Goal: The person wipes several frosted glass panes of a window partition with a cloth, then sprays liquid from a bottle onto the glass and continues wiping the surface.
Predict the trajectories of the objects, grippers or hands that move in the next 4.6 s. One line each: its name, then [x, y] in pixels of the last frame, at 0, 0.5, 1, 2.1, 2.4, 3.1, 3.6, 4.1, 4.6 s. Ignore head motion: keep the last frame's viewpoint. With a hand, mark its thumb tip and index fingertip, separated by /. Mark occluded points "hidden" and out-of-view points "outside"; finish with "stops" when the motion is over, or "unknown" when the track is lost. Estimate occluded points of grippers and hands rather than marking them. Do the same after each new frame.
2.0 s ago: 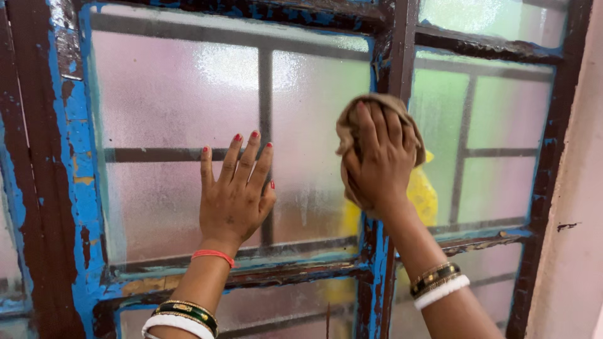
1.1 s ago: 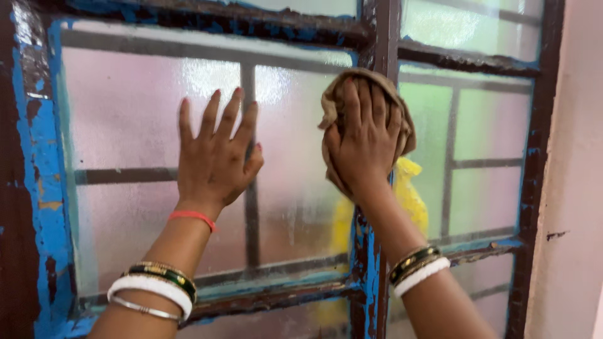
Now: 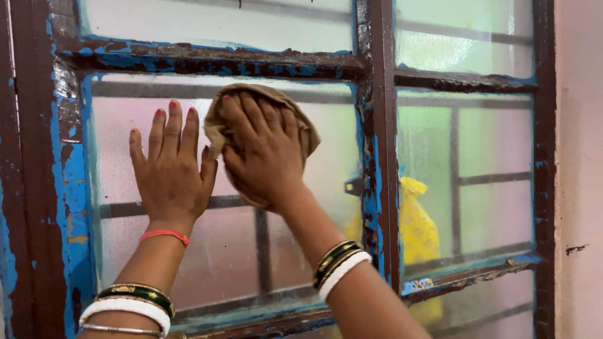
brown cloth: [261, 139] [303, 150] [308, 141] [283, 170] [242, 156] [208, 146] [178, 184] [150, 146] [67, 177]
left hand: [212, 146]/[192, 110] [193, 151]/[194, 118] [173, 144]/[163, 109] [172, 149]/[155, 108] [166, 153]/[151, 113] [140, 153]/[127, 111] [86, 187]/[99, 144] [40, 166]/outside outside
right hand: [227, 144]/[231, 99] [269, 134]/[298, 96] [275, 136]/[290, 96] [244, 166]/[265, 122] [207, 164]/[212, 117] [170, 149]/[176, 101] [134, 182]/[150, 131] [96, 136]/[114, 87] [16, 174]/[12, 123]

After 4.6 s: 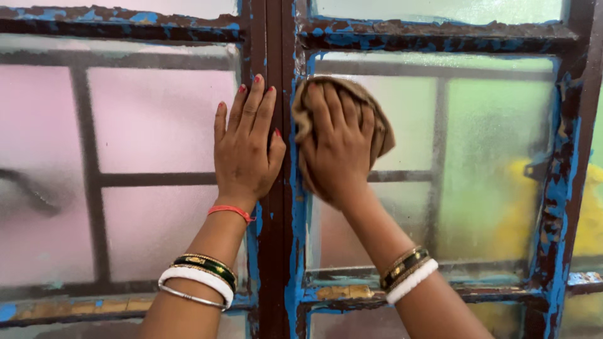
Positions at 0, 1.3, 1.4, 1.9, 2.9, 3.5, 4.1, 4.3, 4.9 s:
brown cloth: [341, 132] [259, 148] [247, 182] [209, 122] [183, 181] [190, 132] [197, 185] [193, 147] [174, 178]
left hand: [274, 133]/[270, 88] [215, 137]/[209, 101] [202, 144]/[204, 107] [152, 146]/[140, 106] [145, 157]/[137, 118] [139, 154]/[130, 116] [144, 152]/[130, 114] [138, 154]/[124, 117] [128, 173]/[123, 135]
right hand: [306, 128]/[315, 88] [225, 143]/[231, 104] [209, 176]/[220, 135] [173, 124]/[167, 81] [145, 177]/[144, 138] [151, 133]/[145, 92] [157, 188]/[150, 147] [154, 149]/[146, 108] [133, 176]/[132, 134]

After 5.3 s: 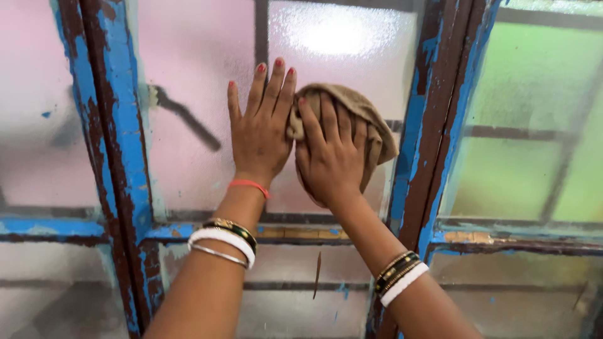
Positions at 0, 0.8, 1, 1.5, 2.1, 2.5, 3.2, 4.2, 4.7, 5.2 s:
brown cloth: [341, 139] [264, 144] [272, 144] [231, 113] [250, 101] [263, 137] [258, 152] [275, 179] [320, 174] [334, 130]
left hand: [289, 107]/[292, 69] [214, 101]/[207, 60] [196, 99]/[204, 65] [183, 97]/[173, 51] [174, 95]/[161, 53] [177, 102]/[176, 60] [219, 123]/[191, 70] [194, 170]/[163, 122] [235, 208]/[220, 153] [257, 127]/[243, 75]
right hand: [300, 140]/[304, 100] [228, 144]/[226, 105] [241, 146]/[239, 107] [199, 110]/[198, 68] [214, 87]/[220, 45] [229, 137]/[231, 95] [219, 158]/[220, 120] [240, 187]/[237, 145] [283, 175]/[289, 132] [289, 129]/[302, 80]

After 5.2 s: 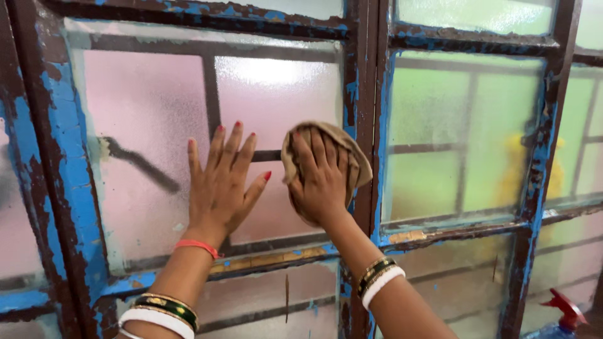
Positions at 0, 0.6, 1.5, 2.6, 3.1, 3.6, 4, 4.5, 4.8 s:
brown cloth: [325, 169] [353, 164] [416, 135] [471, 153] [453, 150] [492, 141] [455, 148] [494, 152] [460, 154]
left hand: [266, 174]/[252, 134] [300, 161]/[284, 126] [411, 133]/[390, 100] [445, 144]/[433, 116] [442, 145]/[427, 117] [439, 152]/[427, 124] [417, 147]/[415, 121] [420, 145]/[421, 119] [422, 144]/[420, 120]
right hand: [288, 172]/[298, 135] [330, 171]/[319, 138] [390, 132]/[394, 103] [446, 157]/[454, 130] [422, 153]/[434, 124] [465, 137]/[484, 110] [429, 146]/[442, 118] [468, 149]/[481, 124] [433, 156]/[442, 129]

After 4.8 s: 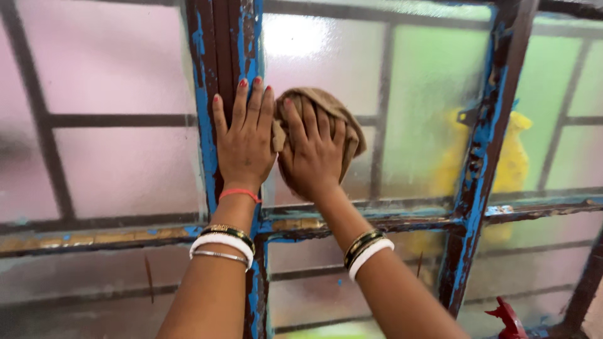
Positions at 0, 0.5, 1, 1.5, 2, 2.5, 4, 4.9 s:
brown cloth: [318, 137] [344, 145] [353, 118] [318, 123] [364, 136] [378, 96] [461, 71] [474, 112]
left hand: [274, 121]/[268, 89] [270, 123]/[268, 90] [267, 126]/[268, 91] [273, 124]/[268, 91] [267, 127]/[266, 93] [270, 126]/[270, 93] [381, 99]/[376, 61] [383, 92]/[377, 54]
right hand: [283, 138]/[290, 102] [311, 140]/[326, 105] [319, 110]/[328, 79] [283, 125]/[289, 86] [333, 122]/[353, 91] [341, 91]/[359, 51] [424, 70]/[449, 26] [437, 111]/[460, 72]

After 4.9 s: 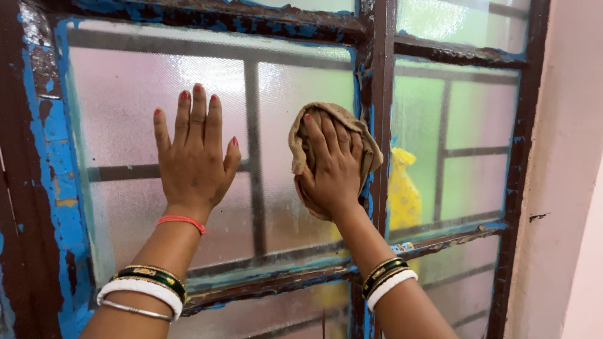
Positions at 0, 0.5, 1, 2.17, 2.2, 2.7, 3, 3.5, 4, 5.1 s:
brown cloth: [334, 157] [315, 100] [301, 117] [184, 94] [179, 100] [166, 106] [122, 106] [131, 106] [95, 180] [123, 249]
left hand: [231, 141]/[212, 99] [200, 129]/[197, 89] [170, 118]/[183, 83] [86, 110]/[61, 57] [83, 109]/[59, 58] [48, 127]/[49, 79] [45, 109]/outside [42, 132]/outside [75, 204]/outside [68, 324]/[12, 252]
right hand: [297, 158]/[310, 115] [273, 94]/[291, 49] [263, 120]/[267, 78] [135, 100]/[134, 42] [128, 106]/[126, 48] [111, 108]/[106, 44] [55, 113]/[53, 51] [78, 107]/[65, 44] [30, 190]/[23, 135] [81, 268]/[73, 218]

